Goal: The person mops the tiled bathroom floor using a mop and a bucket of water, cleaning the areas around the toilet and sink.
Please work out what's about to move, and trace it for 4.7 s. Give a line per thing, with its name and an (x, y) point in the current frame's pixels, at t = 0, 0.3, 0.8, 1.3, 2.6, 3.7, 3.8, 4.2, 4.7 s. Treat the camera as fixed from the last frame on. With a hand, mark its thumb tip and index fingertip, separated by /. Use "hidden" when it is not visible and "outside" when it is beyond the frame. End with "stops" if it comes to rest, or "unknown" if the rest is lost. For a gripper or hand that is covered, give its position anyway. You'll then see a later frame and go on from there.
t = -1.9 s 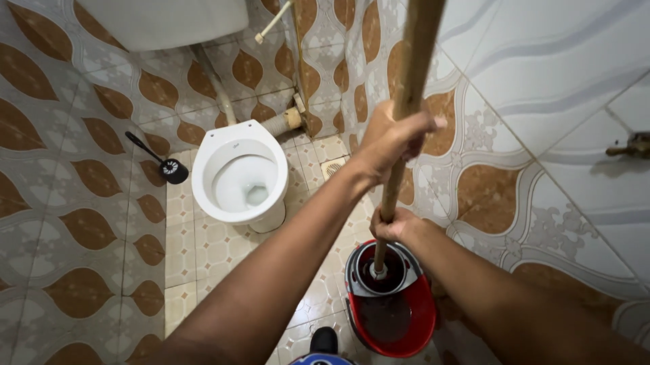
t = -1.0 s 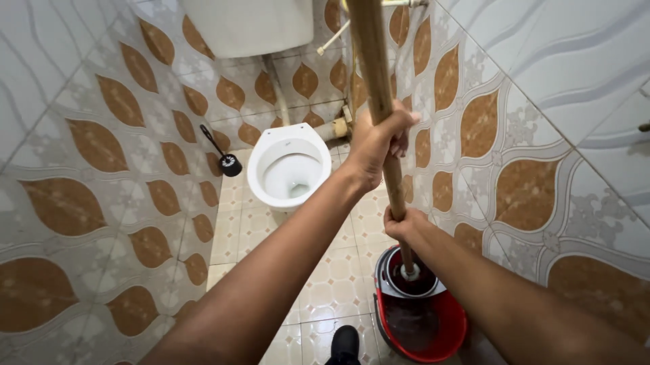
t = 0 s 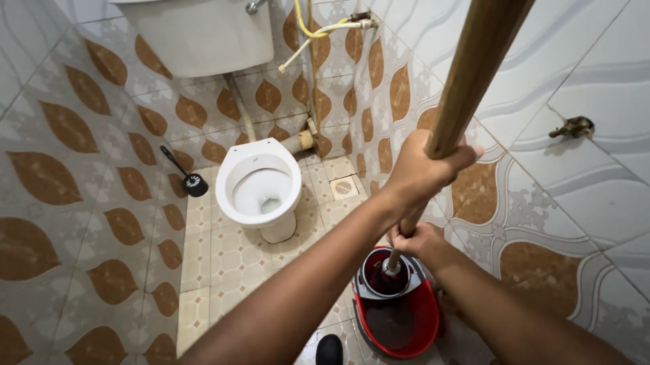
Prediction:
wooden-handled mop with black strips: (412, 215) (403, 182) (417, 168) (423, 167) (322, 189) (326, 185) (327, 182) (350, 189) (319, 191)
left hand: (478, 154)/(460, 164) (444, 108)/(430, 120) (463, 107)/(449, 116) (470, 110)/(463, 116) (316, 133)/(302, 152) (240, 19)/(209, 72) outside/(193, 61) outside/(230, 35) (222, 21)/(210, 67)
right hand: (406, 221)/(393, 223) (400, 218)/(402, 227) (395, 181)/(401, 184) (403, 170)/(407, 178) (376, 192)/(365, 206) (371, 228)/(359, 231) (374, 230)/(362, 232) (397, 251)/(386, 250) (381, 267)/(369, 263)

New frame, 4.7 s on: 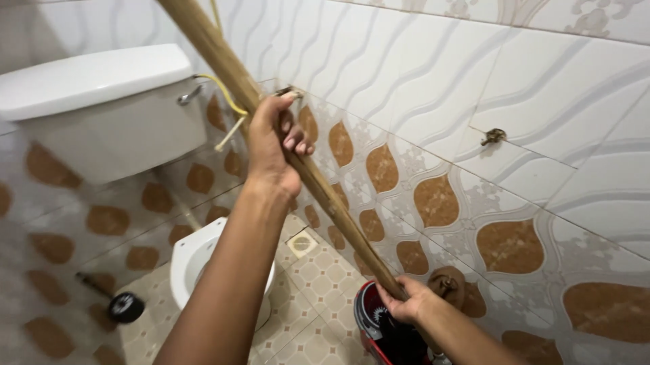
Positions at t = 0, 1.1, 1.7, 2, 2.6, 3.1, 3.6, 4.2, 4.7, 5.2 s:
wooden-handled mop with black strips: (340, 218) (390, 247) (413, 356) (393, 343) (368, 299) (384, 332) (408, 343) (364, 316) (347, 354) outside
left hand: (285, 92)/(278, 126) (339, 118)/(329, 144) (421, 320)/(406, 316) (411, 311)/(402, 312) (372, 201)/(373, 200) (358, 272)/(346, 267) (392, 324)/(382, 302) (365, 202)/(358, 218) (342, 206)/(328, 186) (371, 295)/(358, 292)
right hand: (394, 277)/(383, 278) (450, 348)/(442, 341) outside outside/(401, 362) (371, 310)/(375, 326) (399, 335)/(401, 348) (421, 330)/(429, 328) (364, 335)/(369, 336) outside outside

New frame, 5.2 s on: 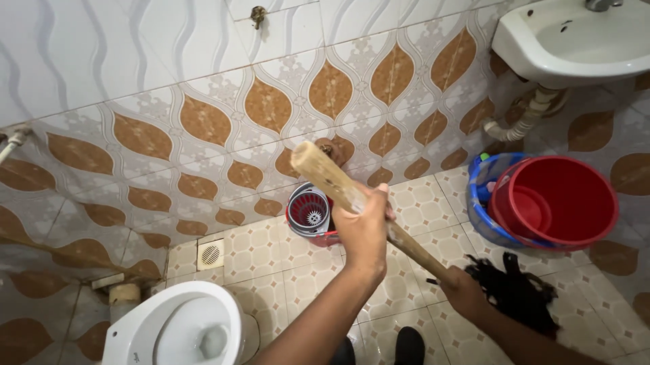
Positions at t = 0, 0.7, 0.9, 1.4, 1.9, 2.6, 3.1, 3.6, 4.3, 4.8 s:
wooden-handled mop with black strips: (421, 257) (362, 224) (364, 209) (345, 202) (335, 211) (349, 249) (358, 238) (273, 243) (229, 247) (297, 213)
left hand: (383, 190)/(375, 199) (307, 162)/(294, 164) (313, 170)/(306, 170) (339, 165)/(325, 170) (324, 128)/(317, 138) (260, 151)/(248, 158) (294, 145)/(292, 152) (162, 142)/(149, 144) (103, 124)/(99, 131) (214, 114)/(203, 137)
right hand: (438, 279)/(443, 279) (377, 235)/(383, 241) (375, 217)/(381, 221) (342, 214)/(344, 207) (331, 236)/(341, 237) (371, 280)/(379, 281) (373, 269)/(378, 267) (286, 267)/(290, 263) (256, 282)/(270, 275) (312, 255)/(301, 237)

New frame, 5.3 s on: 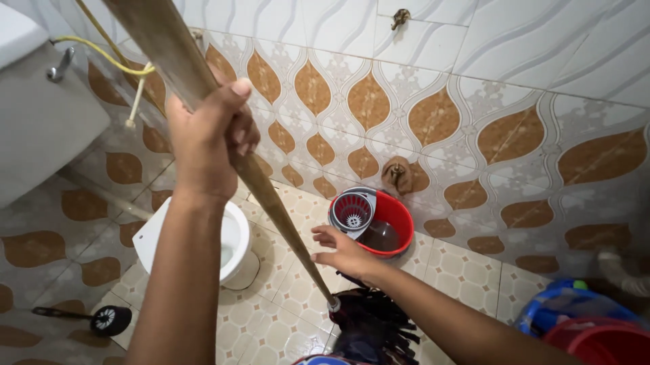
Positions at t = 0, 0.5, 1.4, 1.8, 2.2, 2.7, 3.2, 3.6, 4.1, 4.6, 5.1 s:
wooden-handled mop with black strips: (284, 225) (267, 187) (274, 162) (287, 160) (298, 163) (305, 199) (299, 263) outside outside outside outside
left hand: (244, 89)/(226, 96) (245, 68)/(234, 79) (263, 45)/(252, 68) (273, 41)/(263, 63) (289, 46)/(284, 65) (282, 95)/(280, 114) (257, 178)/(262, 205) outside unknown
right hand: (315, 258)/(315, 232) (290, 242)/(286, 207) (276, 223)/(268, 220) (285, 218)/(279, 220) (296, 222)/(291, 226) (303, 241)/(298, 241) (294, 293)/(286, 275) outside outside outside outside

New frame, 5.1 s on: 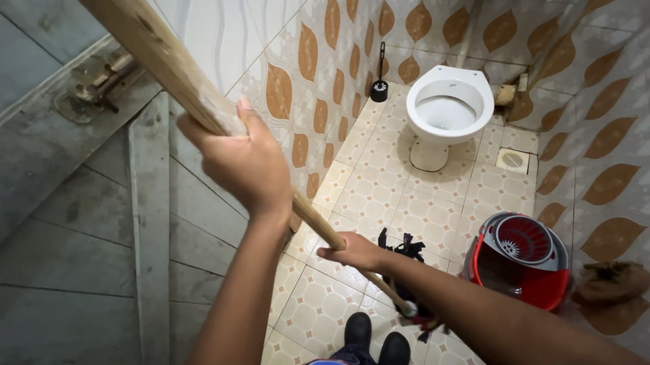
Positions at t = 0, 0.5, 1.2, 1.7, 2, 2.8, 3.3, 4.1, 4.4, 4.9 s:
wooden-handled mop with black strips: (320, 225) (373, 233) (460, 275) (434, 263) (372, 230) (301, 241) (378, 249) (477, 290) (477, 294) (420, 222)
left hand: (243, 103)/(197, 99) (324, 129)/(289, 127) (451, 179)/(416, 166) (440, 146)/(414, 133) (350, 108)/(335, 109) (255, 117)/(218, 114) (346, 131)/(310, 120) (483, 201)/(448, 185) (496, 206)/(472, 175) (444, 115)/(435, 103)
right hand: (317, 253)/(331, 257) (366, 257)/(379, 268) (440, 290)/(451, 306) (417, 271)/(423, 286) (366, 236)/(370, 244) (292, 255)/(298, 246) (373, 276)/(387, 275) (462, 316)/(472, 324) (459, 323)/(467, 331) (408, 250)/(410, 257)

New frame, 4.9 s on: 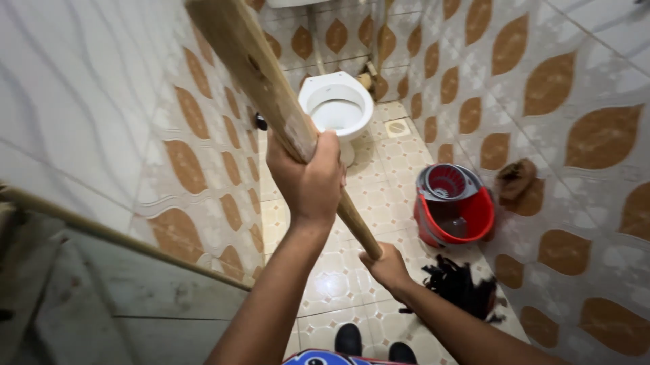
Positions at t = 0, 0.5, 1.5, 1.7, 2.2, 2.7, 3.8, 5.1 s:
wooden-handled mop with black strips: (361, 231) (284, 213) (397, 206) (420, 207) (431, 208) (396, 186) (420, 133) (395, 87)
left hand: (329, 133)/(315, 125) (217, 120)/(199, 118) (364, 90)/(338, 84) (393, 100)/(369, 96) (408, 115)/(380, 102) (382, 93)/(375, 92) outside/(439, 3) outside
right hand: (363, 256)/(367, 261) (293, 226)/(297, 230) (392, 243)/(404, 243) (413, 244)/(425, 245) (428, 245)/(438, 248) (395, 223)/(400, 228) (399, 188)/(411, 192) (388, 136)/(392, 137)

